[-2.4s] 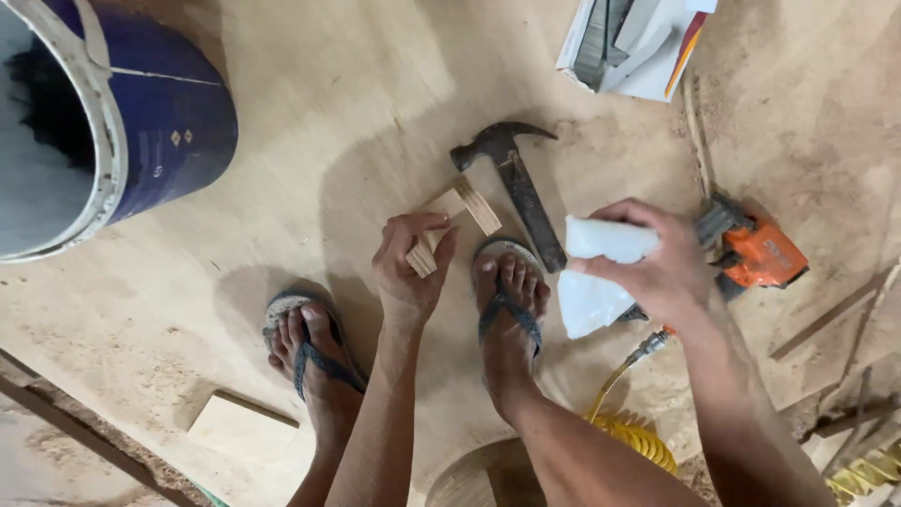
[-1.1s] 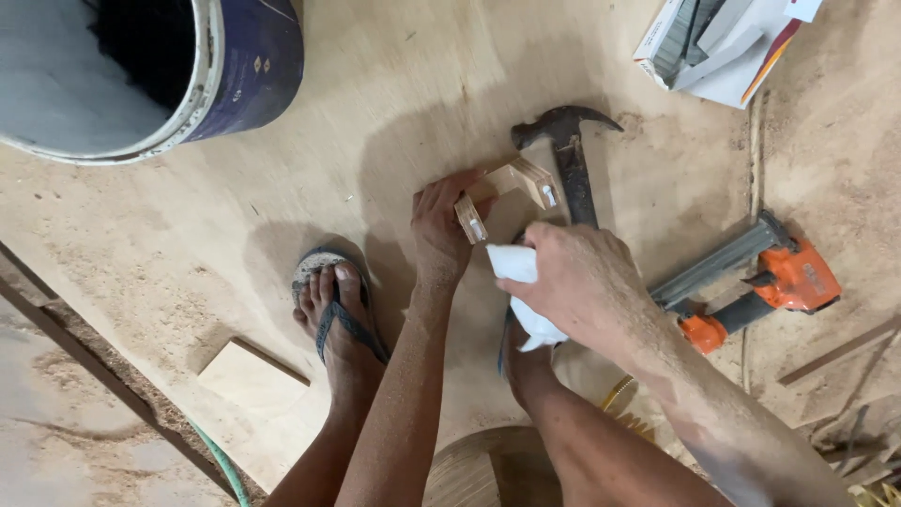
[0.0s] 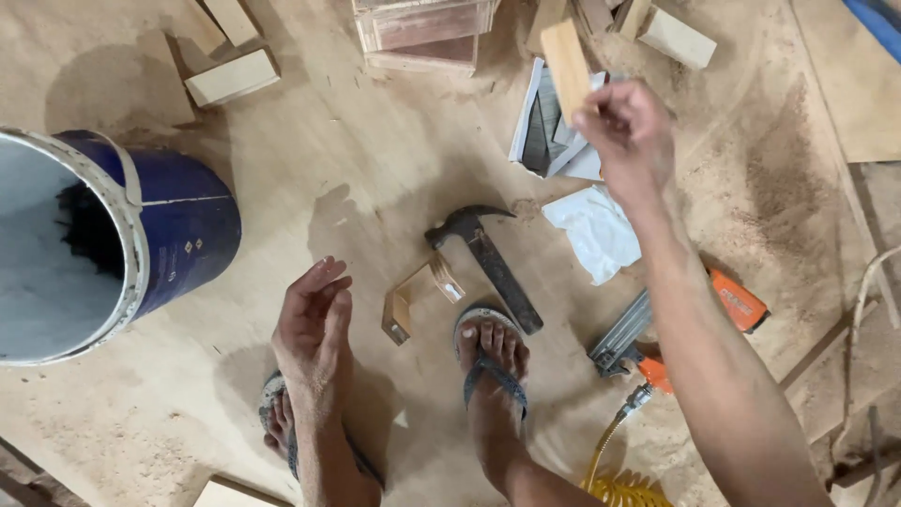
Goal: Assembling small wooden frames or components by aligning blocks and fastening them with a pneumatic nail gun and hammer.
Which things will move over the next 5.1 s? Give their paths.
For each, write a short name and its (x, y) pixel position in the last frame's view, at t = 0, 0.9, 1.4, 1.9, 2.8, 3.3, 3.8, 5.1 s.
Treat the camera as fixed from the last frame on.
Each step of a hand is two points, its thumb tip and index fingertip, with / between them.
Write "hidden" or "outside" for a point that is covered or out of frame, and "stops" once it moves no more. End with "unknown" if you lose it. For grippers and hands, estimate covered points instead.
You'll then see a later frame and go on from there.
small plywood frame: (420, 293) (392, 271) (376, 269) (355, 280) (365, 275) (375, 276) (373, 286) (363, 297)
short wooden strip: (567, 70) (497, 269) (389, 296) (389, 293) (385, 293) (394, 289) (389, 292) (357, 299)
orange pneumatic nail gun: (690, 321) (690, 321) (690, 321) (690, 321) (690, 321) (690, 321) (725, 321) (440, 330)
left hand: (338, 294)/(330, 268) (372, 286)/(356, 248) (366, 301)/(349, 256) (361, 323)/(329, 282) (363, 317)/(337, 287) (366, 310)/(350, 279) (362, 309)/(346, 282) (364, 319)/(345, 287)
right hand: (578, 114)/(589, 104) (506, 308)/(504, 271) (404, 303)/(399, 269) (405, 297)/(391, 268) (410, 294)/(388, 266) (704, 284)/(764, 274) (622, 301)/(636, 291) (433, 362)/(465, 349)

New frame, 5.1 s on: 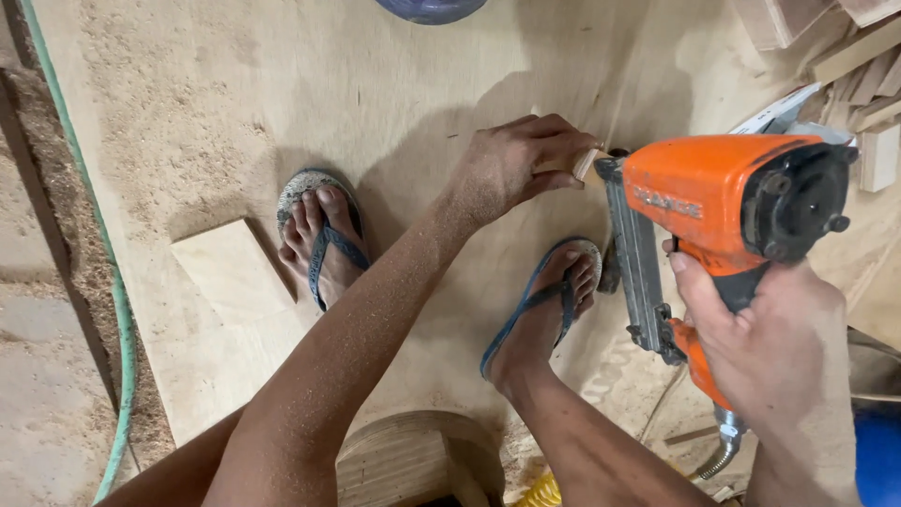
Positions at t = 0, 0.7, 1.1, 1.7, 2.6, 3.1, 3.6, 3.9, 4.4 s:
small plywood frame: (583, 163) (588, 167) (571, 126) (589, 144) (599, 195) (588, 197) stops
short wooden strip: (597, 161) (609, 168) (587, 149) (601, 159) (610, 216) stops
orange pneumatic nail gun: (704, 239) (693, 259) (787, 341) (699, 339) (720, 325) stops
left hand: (582, 182)/(597, 142) (586, 184)/(601, 146) (577, 200)/(547, 183) (560, 158)/(580, 112) (580, 223)/(597, 187) (575, 222)/(593, 189) (585, 229)/(594, 191) stops
right hand: (684, 261)/(714, 269) (667, 275)/(711, 317) (776, 334)/(764, 333) (713, 345)/(710, 335) (599, 232)/(607, 199) (597, 229)/(603, 198) (596, 227)/(603, 197) (596, 228)/(601, 201) (609, 236)/(583, 208)

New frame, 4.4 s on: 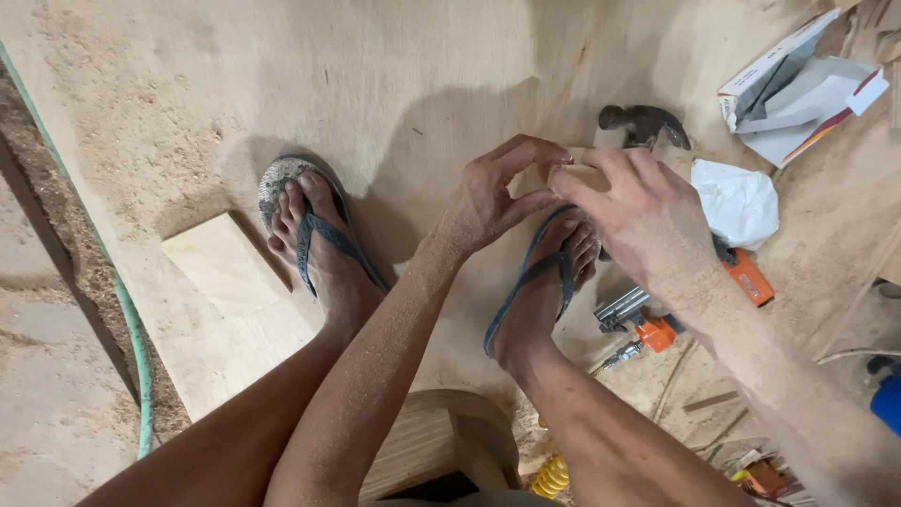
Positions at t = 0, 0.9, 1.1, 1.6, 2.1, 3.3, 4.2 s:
small plywood frame: (566, 165) (597, 161) (602, 158) (604, 160) (593, 161) (579, 163) (599, 161)
short wooden strip: (588, 179) (605, 185) (609, 182) (610, 182) (605, 185) (591, 181) (610, 181)
orange pneumatic nail gun: (690, 299) (690, 299) (690, 299) (768, 313) (832, 387) (637, 288) (747, 299)
right hand: (595, 203)/(565, 175) (696, 202)/(744, 148) (709, 321)/(757, 339) (694, 312)/(720, 311) (739, 340)/(741, 390) (649, 290)/(676, 280) (714, 294)/(705, 336)

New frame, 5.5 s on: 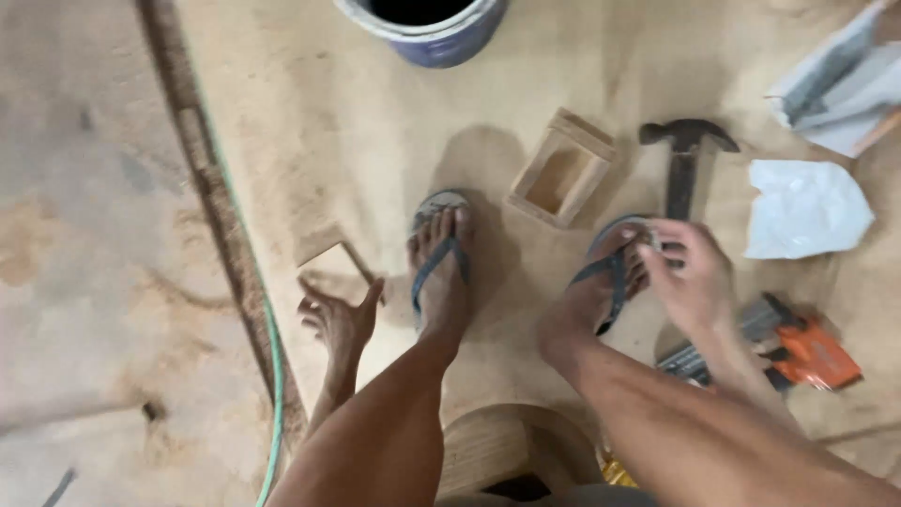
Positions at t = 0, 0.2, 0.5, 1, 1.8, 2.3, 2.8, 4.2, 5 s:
small plywood frame: (562, 170) (562, 170) (543, 152) hidden hidden hidden hidden hidden hidden
flat rectangular plywood panel: (338, 279) (326, 265) (512, 168) (527, 174) (527, 174) (521, 184) (535, 172) (532, 176) (522, 184)
left hand: (384, 281)/(301, 281) (370, 282)/(288, 269) (544, 220)/(471, 143) (502, 211)/(484, 181) (499, 205)/(484, 179) (490, 239)/(479, 222) (507, 172)/(463, 135) (525, 225)/(477, 128) (487, 227)/(511, 124)
right hand: (643, 246)/(656, 223) (579, 200)/(619, 170) (550, 201)/(570, 158) (554, 199)/(556, 176) (552, 204)/(557, 179) (548, 254)/(544, 236) (564, 193)/(587, 150) (539, 218)/(591, 140) (549, 239)/(524, 145)

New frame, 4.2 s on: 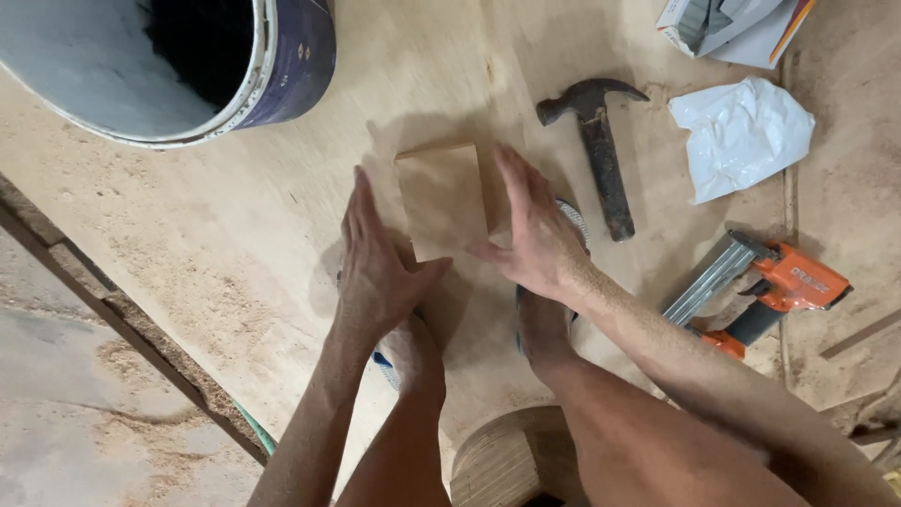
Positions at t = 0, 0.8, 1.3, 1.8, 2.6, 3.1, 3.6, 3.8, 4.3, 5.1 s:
flat rectangular plywood panel: (442, 201) (442, 203) (444, 202) (442, 202) (442, 199) (445, 200) (447, 197) (448, 198) (442, 196) (467, 214)
left hand: (449, 263)/(360, 171) (419, 261)/(403, 146) (422, 265)/(406, 149) (438, 246)/(438, 203) (431, 265)/(428, 170) (428, 262)/(428, 164) (428, 263)/(426, 156) (429, 264)/(426, 156) (434, 225)/(399, 196) (385, 258)/(383, 252)
right hand: (465, 246)/(496, 141) (493, 249)/(426, 164) (494, 246)/(431, 166) (490, 248)/(425, 169) (476, 249)/(463, 197) (483, 246)/(447, 189) (480, 242)/(440, 180) (460, 207)/(493, 145) (465, 196)/(481, 176) (478, 208)/(508, 195)

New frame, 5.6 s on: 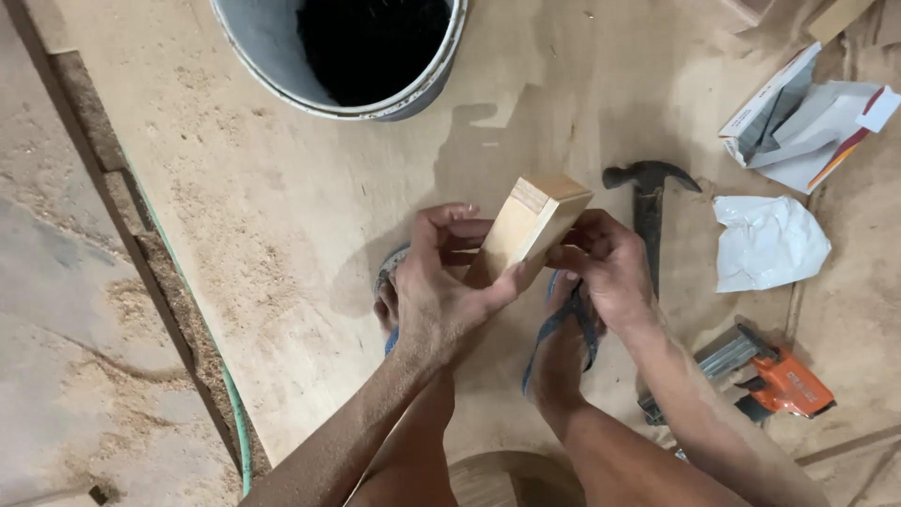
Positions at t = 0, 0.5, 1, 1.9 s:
small plywood frame: (521, 232) (479, 237) hidden hidden
flat rectangular plywood panel: (552, 232) (518, 240) (511, 204) (508, 205)
left hand: (526, 267)/(473, 209) (502, 227)/(472, 216) (476, 205)/(465, 195) (476, 204)/(474, 203)
right hand: (542, 252)/(559, 231) (526, 243)/(530, 242) (528, 209)/(550, 193) (539, 217)/(532, 199)

